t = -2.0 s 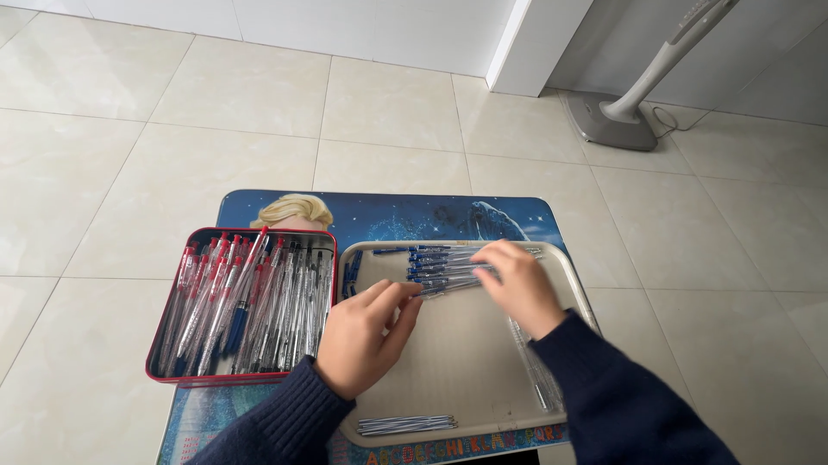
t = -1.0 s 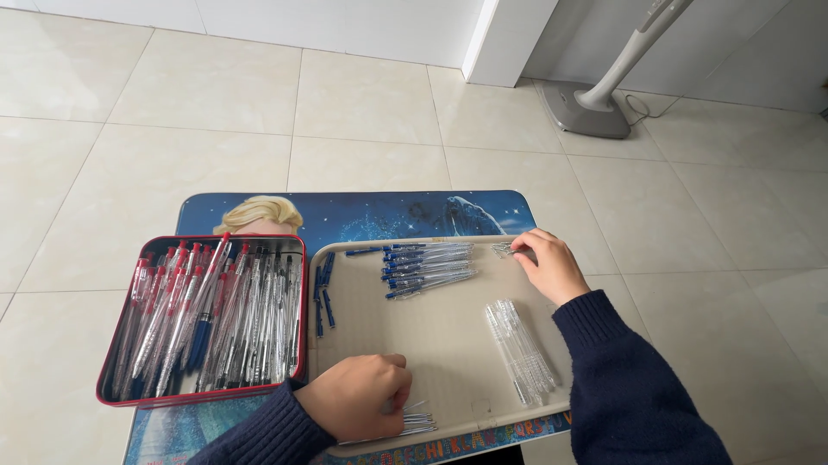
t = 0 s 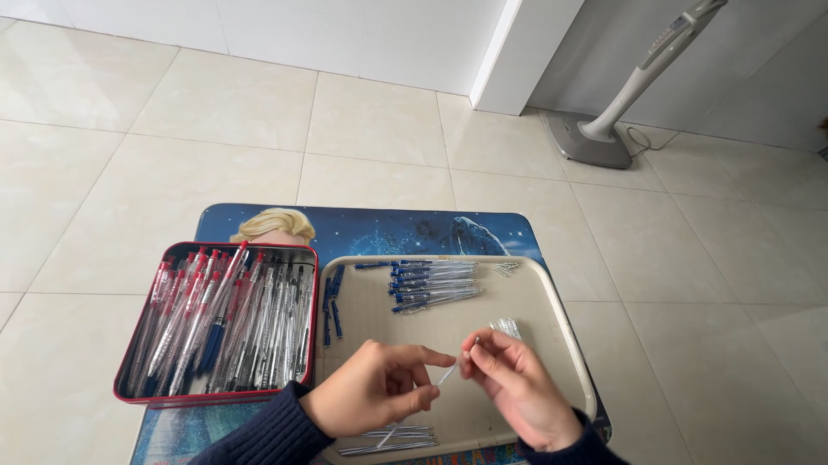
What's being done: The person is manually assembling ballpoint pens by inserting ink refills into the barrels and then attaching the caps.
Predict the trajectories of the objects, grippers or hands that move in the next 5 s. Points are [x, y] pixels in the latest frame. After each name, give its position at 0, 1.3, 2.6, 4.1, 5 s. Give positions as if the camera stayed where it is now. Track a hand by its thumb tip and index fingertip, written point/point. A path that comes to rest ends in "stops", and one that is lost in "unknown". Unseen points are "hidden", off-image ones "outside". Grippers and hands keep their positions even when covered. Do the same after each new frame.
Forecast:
thin ink refill: [417, 407] [428, 379] [419, 378] hidden hidden
small metal spring: [475, 344] [459, 358] [457, 358] hidden hidden
clear pen barrel: hidden hidden [504, 367] [487, 356] [464, 355]
blue pen cap: [336, 319] [336, 319] [336, 319] hidden [388, 338]
left hand: [434, 399]/[451, 367] [436, 386]/[444, 373] [435, 380]/[440, 372] [342, 325]/[337, 324] [369, 356]/[374, 344]
right hand: [473, 355]/[464, 351] [489, 369]/[474, 351] [501, 374]/[476, 342] [463, 352]/[464, 334] [444, 355]/[441, 335]

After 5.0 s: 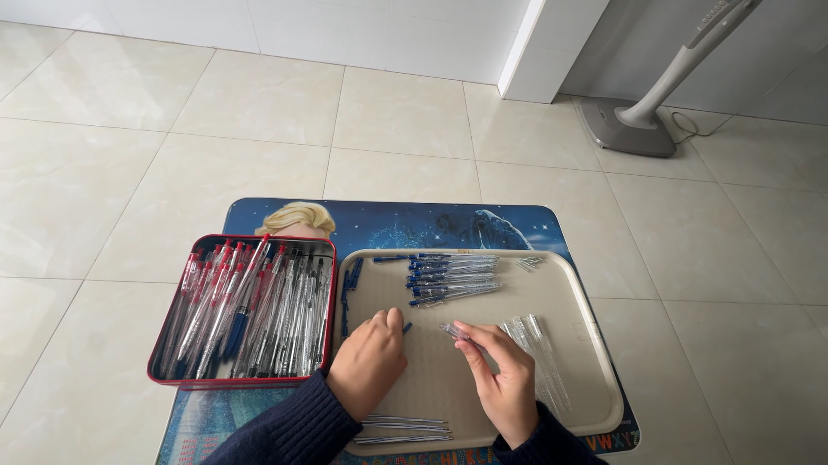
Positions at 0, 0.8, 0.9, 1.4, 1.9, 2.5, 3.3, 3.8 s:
clear pen barrel: [480, 347] [478, 347] [478, 347] [478, 349] [478, 350] [478, 349] [454, 273] hidden
blue pen cap: [405, 328] [433, 321] [433, 321] [445, 326] [447, 327] [447, 331] [423, 273] hidden
left hand: [387, 345]/[393, 333] [408, 323]/[424, 323] [408, 328]/[424, 328] [428, 334]/[431, 325] [432, 335]/[438, 316] [433, 348]/[444, 315] [358, 296]/[351, 295] [412, 396]/[407, 383]
right hand: [459, 347]/[456, 327] [457, 348]/[454, 328] [456, 348]/[453, 328] [457, 352]/[458, 327] [464, 352]/[468, 344] [458, 352]/[464, 337] [459, 277]/[455, 272] [512, 238]/[506, 233]

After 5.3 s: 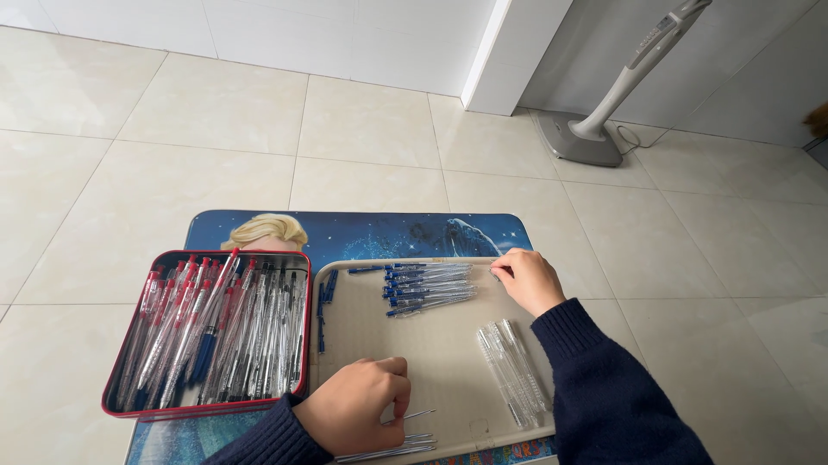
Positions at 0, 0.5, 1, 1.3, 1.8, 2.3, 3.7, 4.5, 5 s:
thin ink refill: [395, 420] [395, 412] [403, 385] [420, 405] [425, 410] [424, 401] [396, 362] hidden hidden
small metal spring: hidden hidden hidden [480, 337] [464, 354] [451, 366] hidden hidden hidden
clear pen barrel: hidden hidden hidden hidden hidden hidden [479, 370] [482, 352] [474, 350]
left hand: [395, 429]/[389, 423] [397, 421]/[391, 413] [400, 392]/[407, 382] [429, 405]/[452, 355] [434, 409]/[456, 358] [437, 405]/[448, 368] [402, 372]/[418, 364] [327, 333]/[323, 330] [364, 356]/[367, 354]
right hand: [499, 270]/[496, 271] [503, 271]/[497, 272] [512, 288]/[502, 287] [483, 346]/[471, 341] [469, 358]/[459, 352] [456, 390]/[444, 386] [474, 383]/[456, 363] [474, 344]/[469, 327] [456, 351]/[452, 331]

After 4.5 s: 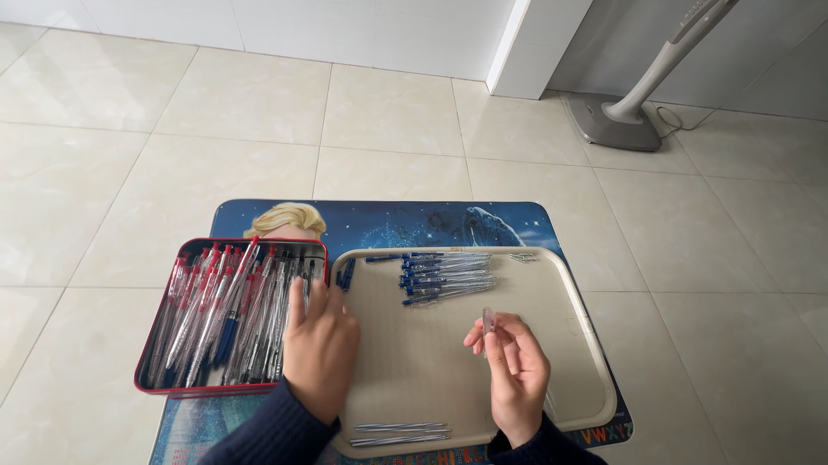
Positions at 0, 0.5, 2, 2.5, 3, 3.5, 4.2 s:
clear pen barrel: [495, 346] [487, 344] [458, 351] [456, 358] [460, 359] [454, 362] [452, 365]
blue pen cap: hidden hidden [398, 330] [417, 344] [424, 344] [418, 351] [415, 350]
left hand: [340, 323]/[336, 320] [377, 346]/[380, 345] [401, 327]/[400, 332] [400, 327]/[416, 293] [385, 322]/[402, 271] [425, 360]/[413, 303] [405, 347]/[404, 281]
right hand: [487, 338]/[482, 321] [469, 344]/[465, 324] [443, 357]/[436, 338] [436, 366]/[435, 343] [446, 363]/[442, 347] [436, 366]/[437, 345] [436, 367]/[434, 356]

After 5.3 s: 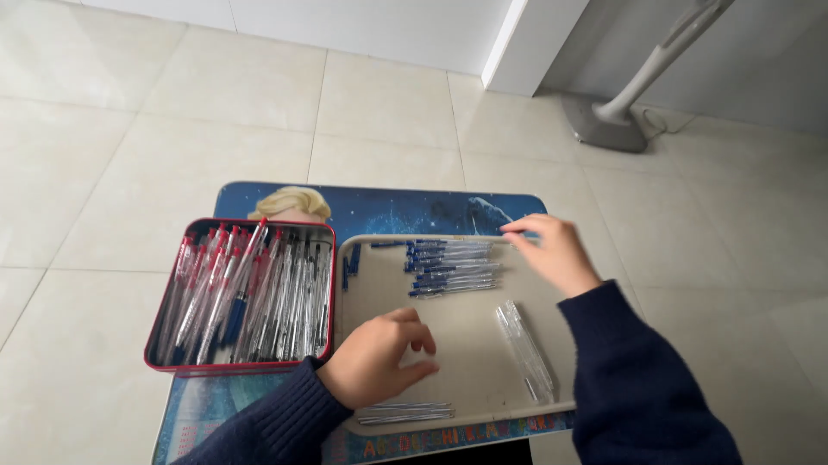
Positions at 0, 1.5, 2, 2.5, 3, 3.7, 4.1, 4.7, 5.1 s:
thin ink refill: hidden [415, 351] [434, 340] [434, 339] [445, 356] [443, 351] [442, 348] [436, 353] [422, 358]
clear pen barrel: hidden hidden hidden hidden hidden hidden [524, 351] [519, 346] [507, 356]
left hand: [429, 369]/[424, 358] [410, 355]/[407, 344] [428, 349]/[446, 327] [425, 353]/[442, 323] [435, 365]/[446, 321] [433, 367]/[458, 342] [437, 359]/[446, 350] stops
right hand: [511, 239]/[507, 230] [525, 322]/[502, 315] [452, 332]/[432, 326] [461, 338]/[442, 329] [472, 332]/[463, 322] [452, 361]/[444, 342] [526, 349]/[531, 350] [507, 357]/[496, 337] [495, 360]/[485, 347]

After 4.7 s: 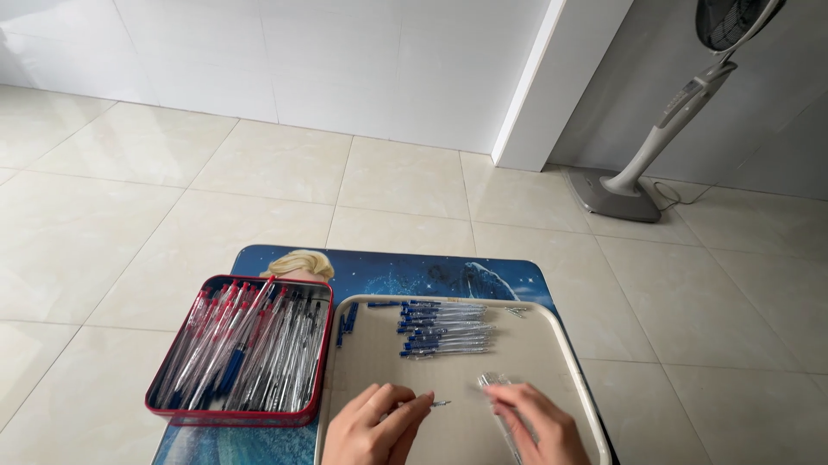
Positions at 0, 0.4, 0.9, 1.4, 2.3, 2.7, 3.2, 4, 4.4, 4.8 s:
clear pen barrel: [511, 407] [495, 416] [489, 415] [483, 414] [471, 411] [466, 427] [460, 433] [468, 426] [489, 404] [448, 329]
blue pen cap: [340, 333] [340, 333] [340, 333] [364, 344] [407, 362] [436, 384] [436, 400] [458, 397] [456, 387] [417, 329]
left hand: [423, 411]/[430, 407] [422, 413]/[431, 405] [430, 427]/[446, 411] [355, 331]/[349, 328] [390, 382]/[402, 366] [414, 384]/[429, 378] [409, 395]/[425, 389] [444, 411]/[452, 375] [394, 380]/[404, 345] [399, 431]/[395, 430]
right hand: [499, 418]/[486, 395] [484, 420]/[471, 404] [460, 425]/[449, 408] [476, 412]/[461, 393] [465, 411]/[449, 398] [459, 423]/[440, 410] [452, 428]/[436, 414] [469, 411]/[443, 405] [484, 417]/[462, 382] [456, 332]/[446, 325]

